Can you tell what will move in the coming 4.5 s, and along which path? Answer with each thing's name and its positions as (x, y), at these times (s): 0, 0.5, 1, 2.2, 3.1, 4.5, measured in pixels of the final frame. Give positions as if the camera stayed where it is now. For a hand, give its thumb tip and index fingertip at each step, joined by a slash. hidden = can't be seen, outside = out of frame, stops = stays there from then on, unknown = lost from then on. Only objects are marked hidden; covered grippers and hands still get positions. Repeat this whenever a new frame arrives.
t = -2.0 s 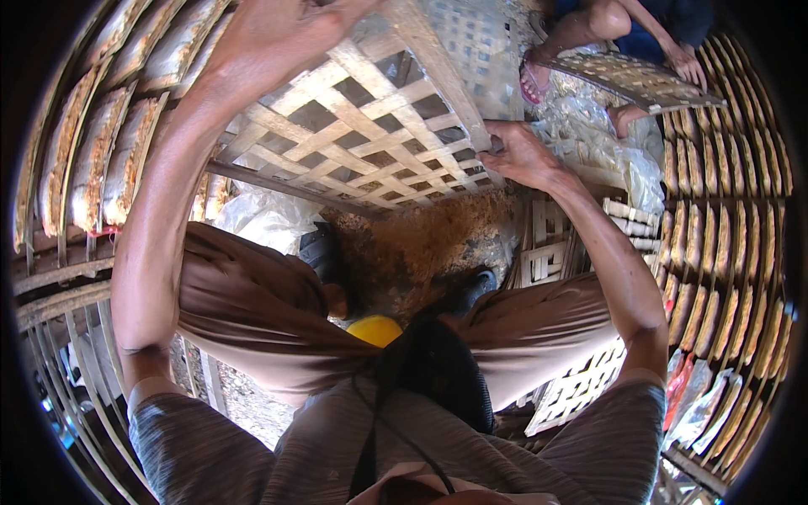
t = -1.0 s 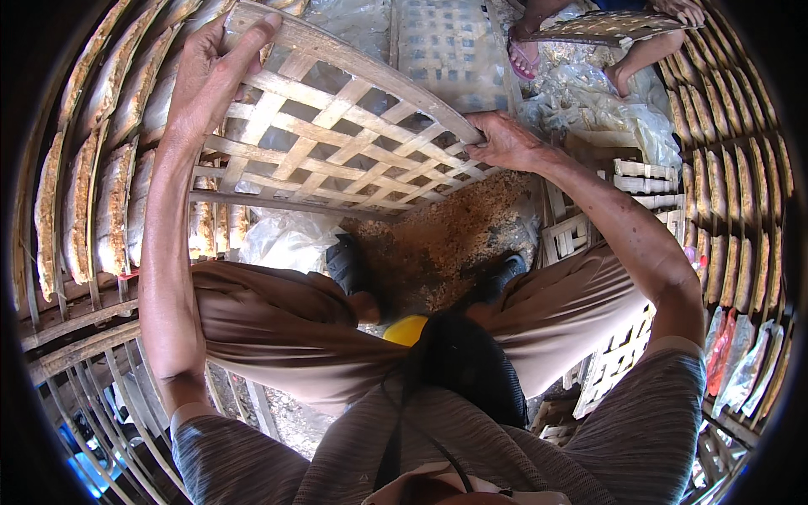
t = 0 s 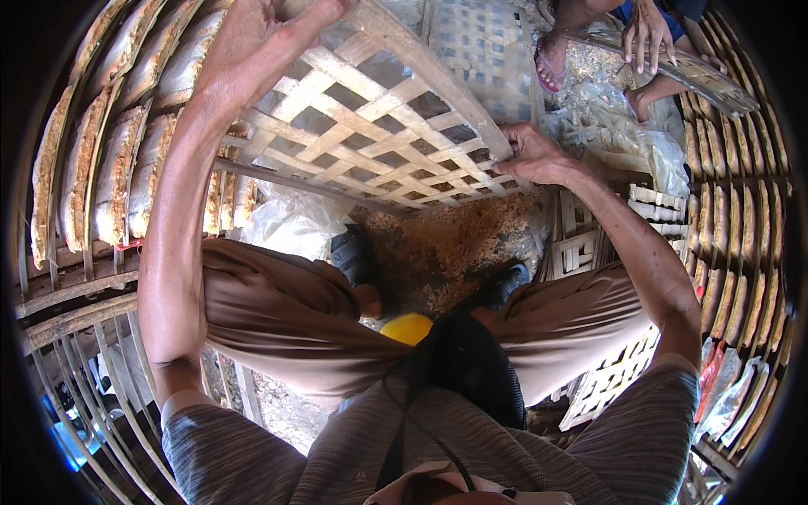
woven bamboo lattice tray: (376, 129) (379, 130) (381, 142) (385, 144) (375, 149) (380, 144)
left hand: (345, 1)/(331, 13) (370, 8)/outside (370, 8)/outside (384, 19)/outside (374, 18)/outside (378, 16)/outside
right hand: (492, 169)/(478, 146) (488, 157)/(480, 134) (500, 159)/(491, 139) (507, 162)/(502, 152) (498, 160)/(490, 151) (508, 166)/(504, 155)

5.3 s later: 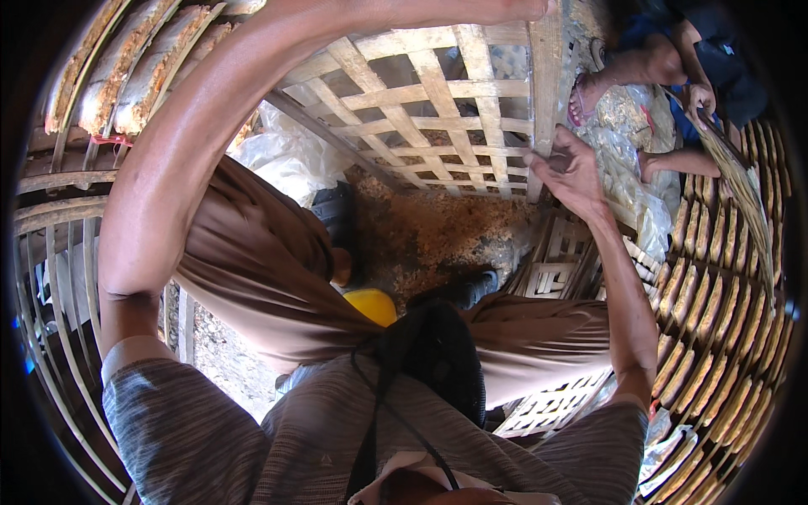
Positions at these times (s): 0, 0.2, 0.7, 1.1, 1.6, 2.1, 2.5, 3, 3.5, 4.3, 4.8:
left hand: (546, 16)/outside (558, 22)/outside (552, 26)/outside (543, 10)/outside (541, 9)/outside (555, 20)/outside (561, 28)/outside (546, 16)/outside (550, 18)/outside (553, 18)/outside (559, 26)/outside
right hand: (525, 159)/(522, 141) (528, 143)/(536, 135) (532, 139)/(546, 132) (528, 145)/(531, 121) (530, 147)/(534, 127) (533, 146)/(542, 130) (528, 139)/(529, 127) (526, 145)/(522, 125) (523, 155)/(521, 144) (515, 145)/(515, 129) (518, 150)/(517, 130)

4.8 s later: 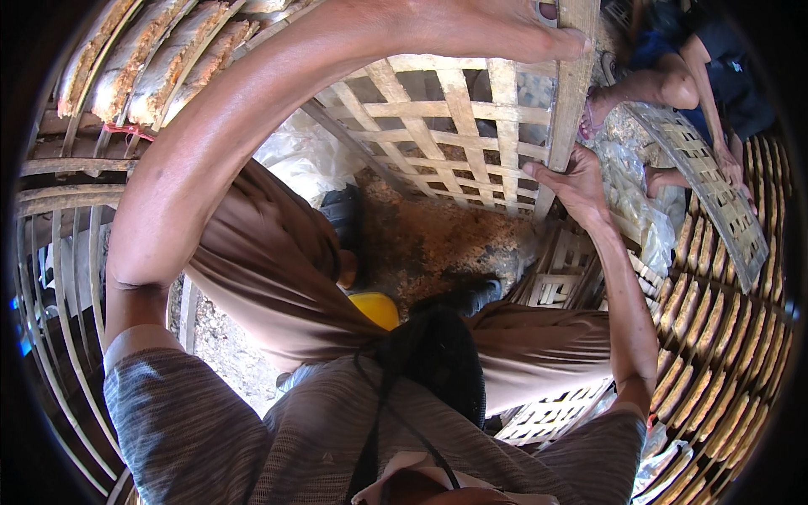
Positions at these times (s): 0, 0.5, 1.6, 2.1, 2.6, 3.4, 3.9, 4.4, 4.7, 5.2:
woven bamboo lattice tray: (452, 133) (456, 127) (454, 120) (441, 115) (428, 120) (511, 161) (533, 165) (556, 179) stops
left hand: (578, 50)/(565, 1) (565, 43)/(525, 10) (552, 31)/outside outside outside (532, 70)/(516, 63) (488, 47)/(459, 41) (512, 69)/(492, 64) (511, 76)/(501, 55) (529, 83)/(511, 71)
right hand: (528, 167)/(528, 147) (550, 144)/(553, 125) (550, 154)/(547, 142) (531, 189)/(530, 171) (541, 224)/(543, 208) (640, 165)/(633, 152) (663, 169)/(664, 152) (682, 184)/(678, 181) (701, 190)/(703, 183) (699, 183)/(701, 178)

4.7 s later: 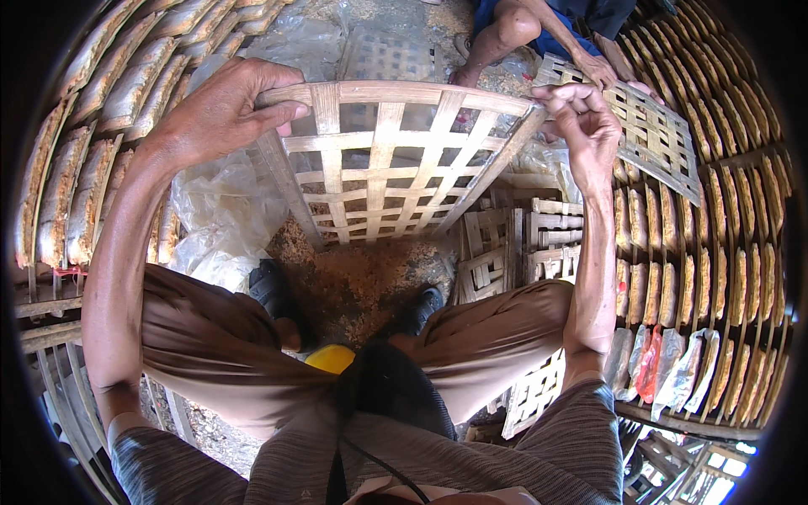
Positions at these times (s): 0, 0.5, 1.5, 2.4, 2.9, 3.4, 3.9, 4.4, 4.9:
woven bamboo lattice tray: (389, 174) (398, 173) (392, 164) (410, 139) (371, 105) (389, 111) (362, 90) (361, 68) (390, 67)
left hand: (308, 113)/(303, 99) (321, 111)/(312, 108) (308, 136)/(308, 125) (323, 109)/(313, 105) (257, 24)/(269, 31) (279, 46)/(283, 56) (239, 9)/(243, 48) (208, 8)/(240, 25) (266, 77)/(267, 65)
right hand: (553, 101)/(551, 92) (552, 97)/(551, 91) (547, 100)/(530, 100) (544, 101)/(535, 97) (507, 95)/(487, 109) (543, 83)/(515, 96) (503, 99)/(476, 94) (517, 90)/(484, 107) (543, 88)/(516, 104)

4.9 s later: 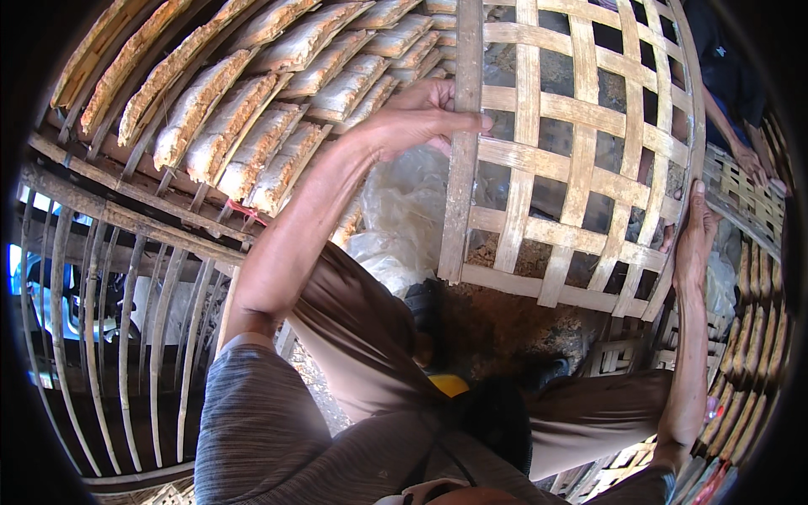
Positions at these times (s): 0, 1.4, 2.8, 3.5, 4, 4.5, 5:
left hand: (485, 129)/(482, 117) (483, 131)/(479, 118) (483, 138)/(466, 129) (480, 151)/(469, 141) (478, 140)/(474, 135) stops

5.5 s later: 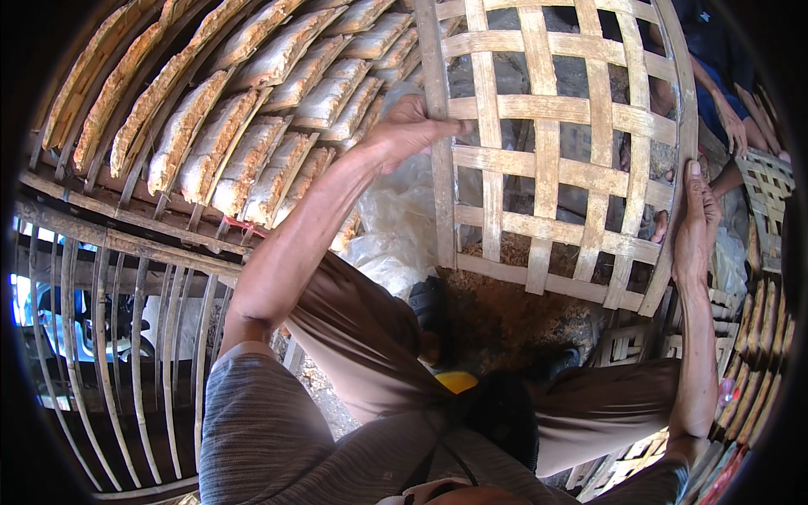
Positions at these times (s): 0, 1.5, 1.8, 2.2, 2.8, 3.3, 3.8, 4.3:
woven bamboo lattice tray: (562, 136) (546, 126) (549, 125) (543, 126) (525, 131) (532, 130) (542, 130) (556, 118)
left hand: (461, 135)/(457, 125) (436, 103)/(441, 100) (441, 109)/(437, 105) (411, 73)/(419, 73) (406, 84)/(389, 86) (360, 68)/(388, 62) (421, 89)/(429, 88) (447, 113)/(442, 101)
right hand: (693, 164)/(665, 179) (686, 171)/(661, 191) (687, 172)/(662, 192) (691, 173)/(668, 190) (678, 174)/(660, 203) (688, 173)/(663, 193) (689, 174)/(662, 182) (695, 170)/(669, 171)

